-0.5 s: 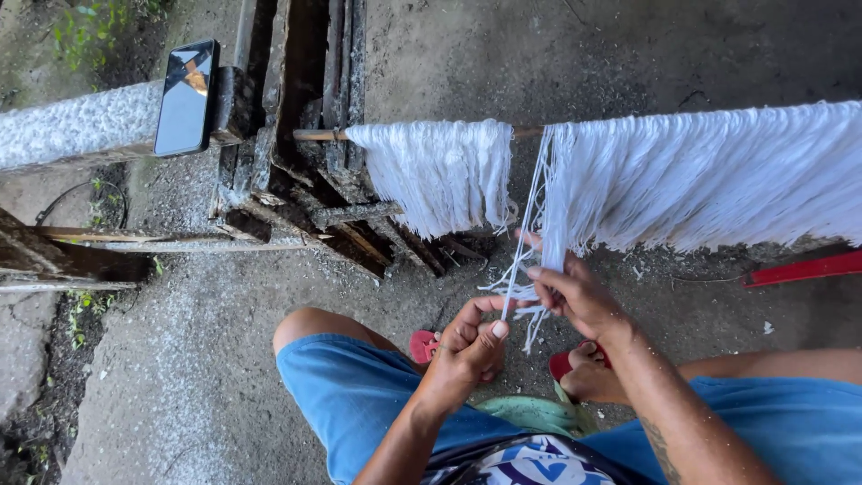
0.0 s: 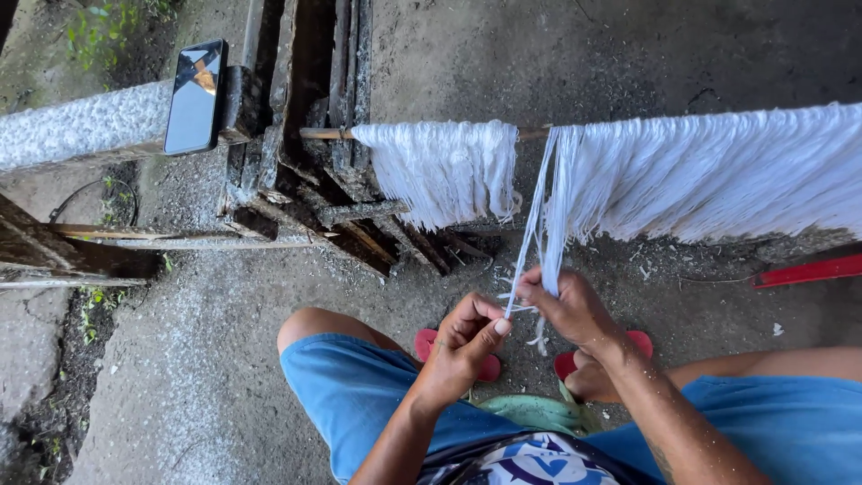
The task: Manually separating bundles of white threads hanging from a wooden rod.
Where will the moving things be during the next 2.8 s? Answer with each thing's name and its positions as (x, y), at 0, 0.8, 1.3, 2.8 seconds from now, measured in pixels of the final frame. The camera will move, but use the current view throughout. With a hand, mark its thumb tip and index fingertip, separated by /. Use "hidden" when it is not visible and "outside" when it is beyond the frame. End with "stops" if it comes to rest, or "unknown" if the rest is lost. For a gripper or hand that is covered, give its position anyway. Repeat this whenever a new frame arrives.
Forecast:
small bundle of white threads: (550, 222) (564, 222) (557, 224) (532, 180)
left hand: (504, 323)/(500, 325) (509, 310)/(506, 306) (533, 298)/(534, 294) (515, 143)/(482, 120)
right hand: (517, 284)/(522, 303) (535, 272)/(537, 278) (539, 286)/(544, 306) (550, 152)/(557, 157)

